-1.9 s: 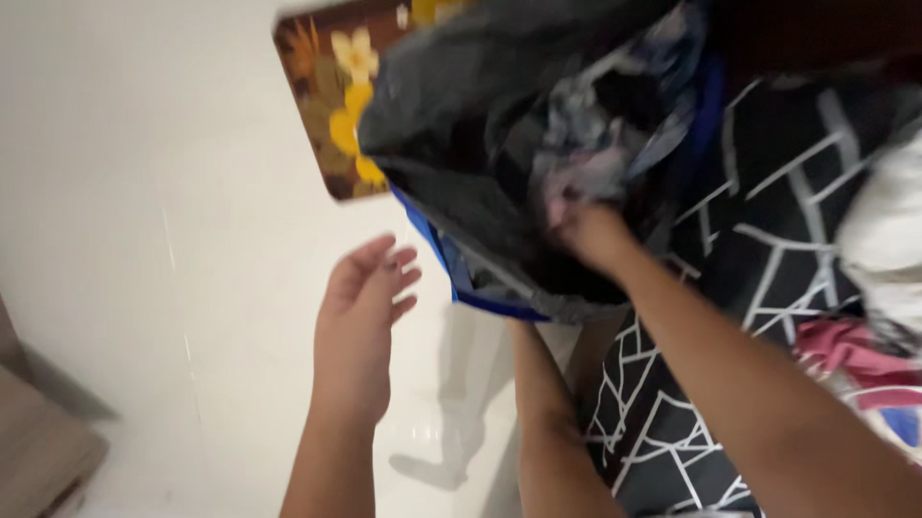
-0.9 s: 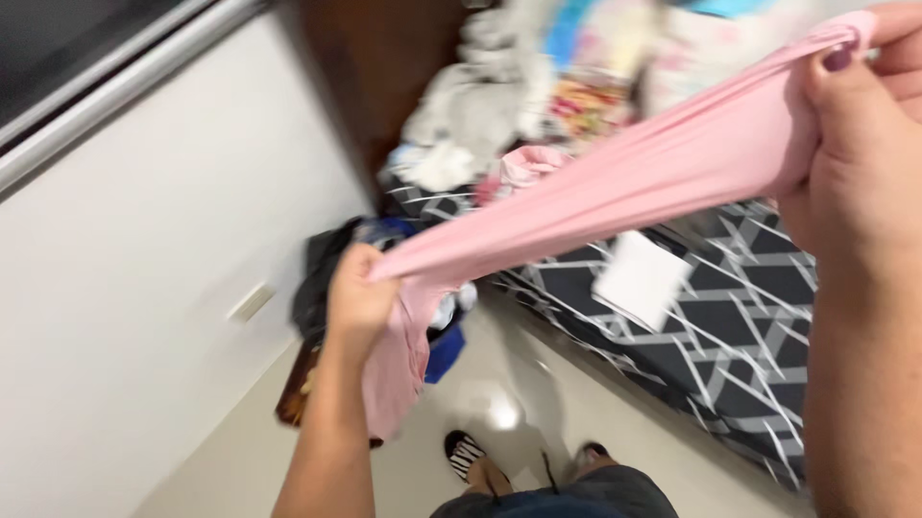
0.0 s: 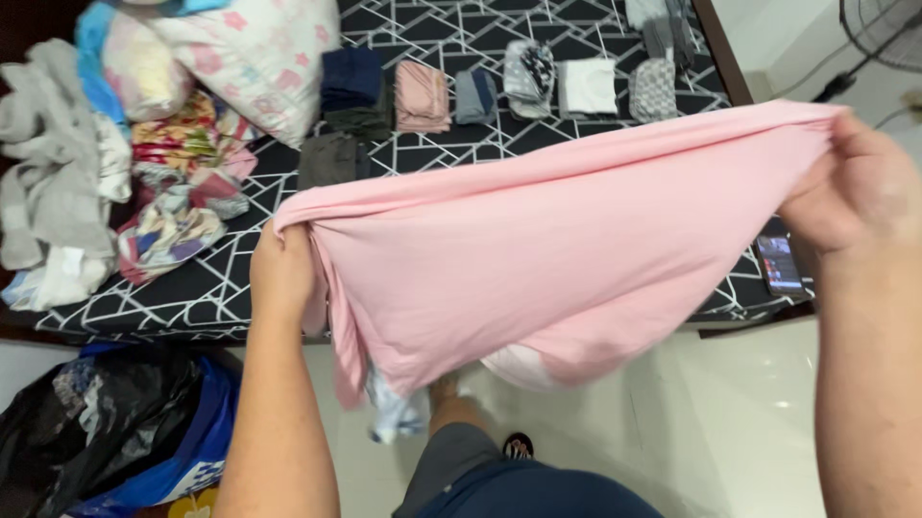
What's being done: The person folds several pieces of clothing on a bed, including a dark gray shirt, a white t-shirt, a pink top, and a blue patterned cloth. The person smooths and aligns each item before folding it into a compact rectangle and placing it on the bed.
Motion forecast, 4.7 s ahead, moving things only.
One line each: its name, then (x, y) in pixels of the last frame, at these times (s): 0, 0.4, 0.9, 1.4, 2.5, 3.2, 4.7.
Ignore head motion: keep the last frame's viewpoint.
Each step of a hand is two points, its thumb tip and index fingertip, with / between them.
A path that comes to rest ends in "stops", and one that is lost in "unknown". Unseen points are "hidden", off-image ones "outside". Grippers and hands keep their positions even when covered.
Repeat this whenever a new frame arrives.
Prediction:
pink t-shirt with blue patterned sleeves: (547, 259) (650, 201) (687, 170) (716, 143) (716, 169) (712, 170) (734, 152)
left hand: (295, 218)/(301, 225) (439, 145)/(446, 141) (584, 147)/(580, 120) (526, 144)/(534, 121) (549, 132)/(547, 86) (552, 117)/(555, 100) (569, 44)/(559, 38)
right hand: (833, 117)/(782, 106) (766, 176)/(722, 162) (808, 128)/(750, 113) (863, 90)/(837, 66) (921, 74)/outside outside (920, 53)/(906, 32)

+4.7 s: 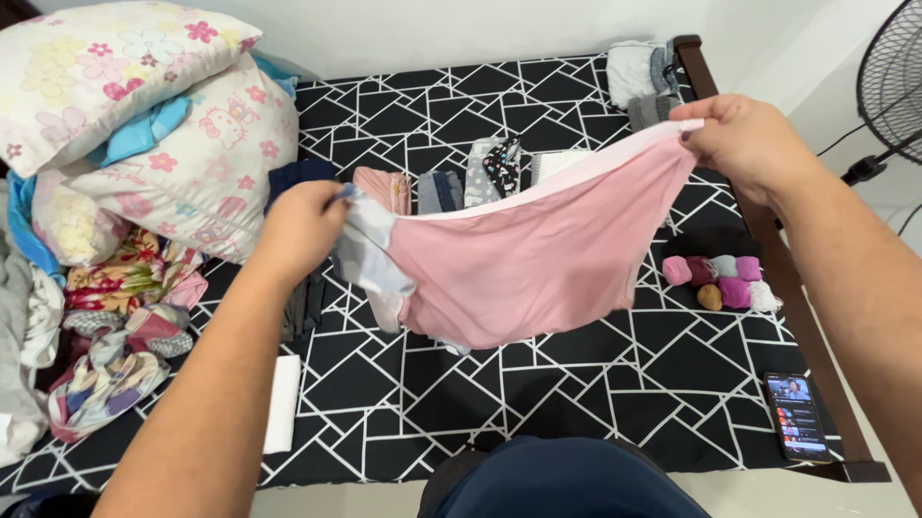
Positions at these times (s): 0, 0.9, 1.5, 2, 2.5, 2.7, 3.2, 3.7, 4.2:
pink t-shirt with blue patterned sleeves: (519, 262) (531, 267) (485, 204) (518, 213) (484, 244) (489, 298) (486, 346) (482, 347) (485, 297)
left hand: (346, 200)/(347, 194) (373, 241)/(363, 248) (198, 134)/(167, 128) (353, 138)/(344, 139) (378, 293)/(395, 286) (399, 367)/(412, 366) (416, 397)/(413, 396) (391, 372)/(390, 371) (348, 331)/(366, 328)
right hand: (685, 138)/(672, 120) (708, 161)/(696, 156) (851, 109)/(824, 106) (716, 108)/(697, 117) (615, 274)/(613, 274) (591, 346)/(595, 350) (578, 383)/(588, 385) (569, 362)/(575, 365) (601, 261)/(583, 265)

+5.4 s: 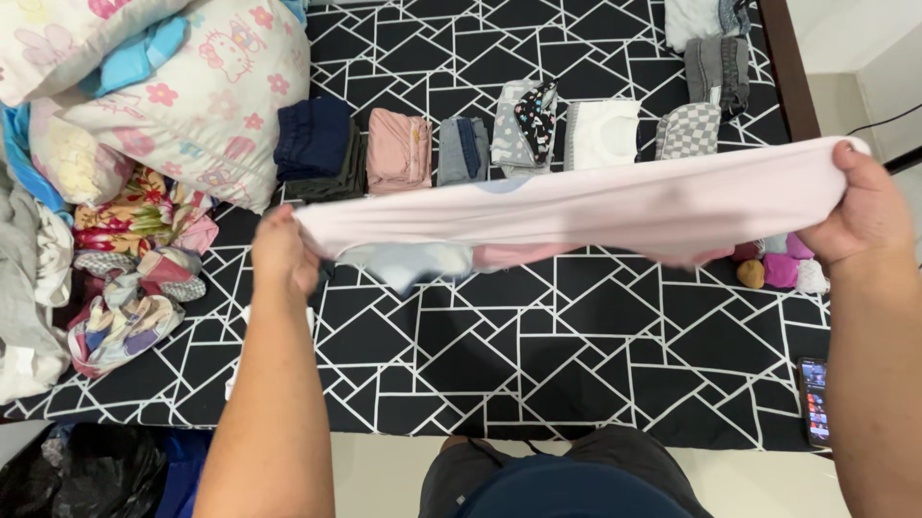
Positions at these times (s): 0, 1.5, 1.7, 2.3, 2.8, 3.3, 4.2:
pink t-shirt with blue patterned sleeves: (562, 216) (541, 227) (554, 207) (569, 201) (538, 307) (479, 253) (482, 216)
left hand: (299, 221)/(298, 204) (246, 233)/(247, 201) (225, 182)/(212, 153) (199, 143)/(191, 145) (215, 243)/(223, 238) (345, 200)/(344, 200) (477, 219)/(472, 211)
right hand: (838, 146)/(813, 137) (835, 147)/(843, 123) (870, 140)/(874, 110) outside (851, 287)/(842, 281) (644, 228)/(641, 228) (545, 220)/(541, 207)

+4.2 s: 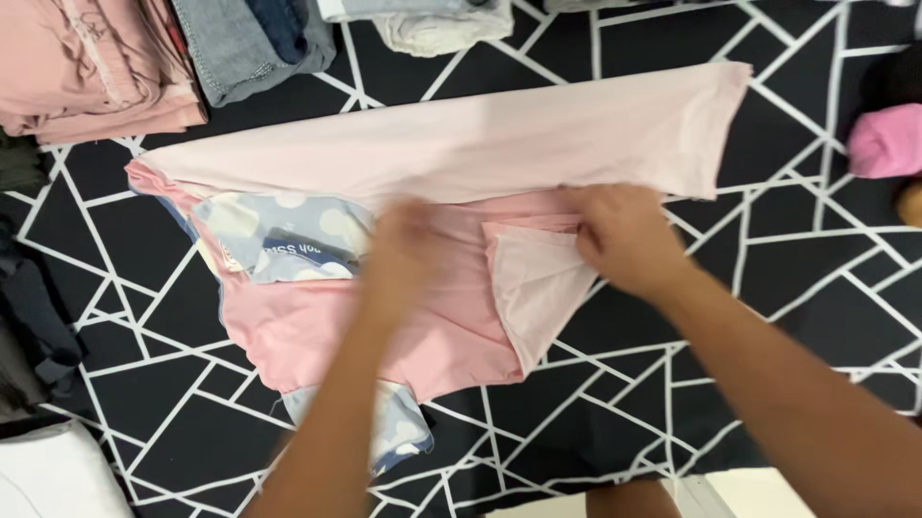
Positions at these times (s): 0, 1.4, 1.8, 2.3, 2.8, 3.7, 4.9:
pink t-shirt with blue patterned sleeves: (439, 237) (476, 251) (481, 240) (488, 230) (483, 253) (436, 275) (405, 279)
left hand: (430, 237)/(415, 214) (711, 362)/(714, 338) (549, 168)/(547, 107) (560, 156)/(539, 90) (301, 273)/(298, 246) (229, 247)/(221, 213) (219, 367)/(197, 363)
right hand: (596, 223)/(581, 193) (688, 180)/(686, 176) (688, 135)/(738, 129) (751, 125)/(776, 81) (440, 274)/(409, 249) (349, 200)/(345, 166) (384, 423)/(370, 420)

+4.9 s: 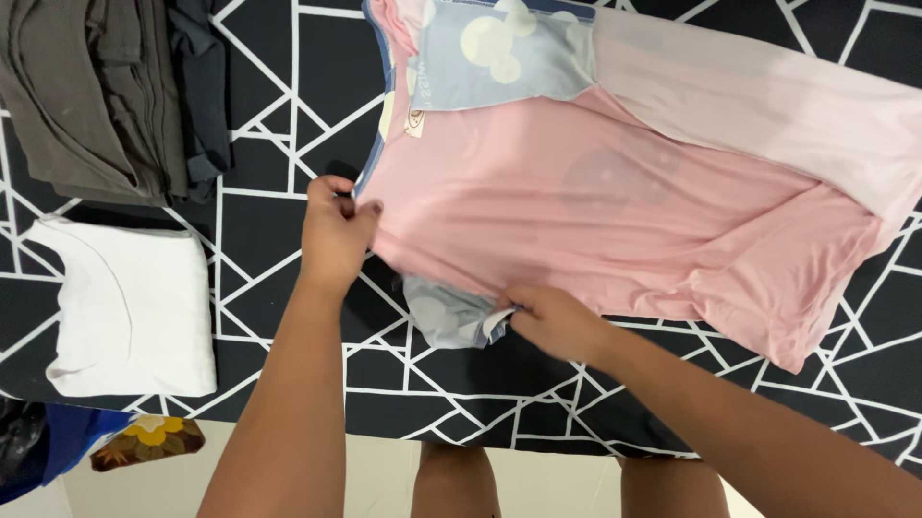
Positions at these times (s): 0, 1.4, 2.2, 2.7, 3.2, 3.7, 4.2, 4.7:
pink t-shirt with blue patterned sleeves: (619, 187) (624, 157) (680, 177) (670, 170) (705, 170) (713, 165) (696, 157) (539, 160)
left hand: (375, 200)/(352, 187) (434, 167)/(444, 169) (569, 223)/(594, 182) (580, 184)/(584, 164) (598, 150)/(590, 142) (632, 166)/(645, 120) (592, 157)/(590, 113) (447, 123)/(463, 103)
right hand: (518, 322)/(499, 315) (551, 254)/(534, 230) (774, 361)/(791, 330) (790, 377)/(780, 343) outside/(921, 263) (893, 256)/outside (920, 208)/outside (504, 236)/(525, 162)

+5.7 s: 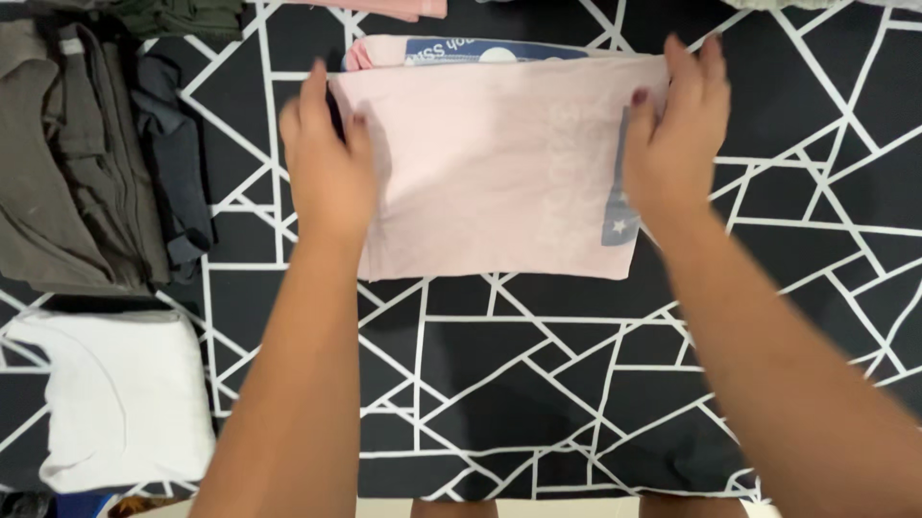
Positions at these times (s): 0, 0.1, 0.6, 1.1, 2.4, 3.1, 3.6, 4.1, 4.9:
pink t-shirt with blue patterned sleeves: (497, 165) (502, 166) (507, 169) (477, 157) (413, 167) (411, 255) outside outside (177, 515)
left hand: (359, 125)/(322, 74) (364, 102)/(338, 65) (429, 122)/(403, 49) (465, 211)/(438, 148) (428, 202)/(398, 144) (391, 278)/(427, 238) outside outside outside/(175, 513)
right hand: (633, 106)/(661, 56) (656, 84)/(668, 54) (617, 119)/(634, 53) (592, 186)/(647, 146) (453, 167)/(487, 107) (582, 295)/(584, 259) outside/(328, 453) outside/(116, 511) (201, 515)/(144, 486)

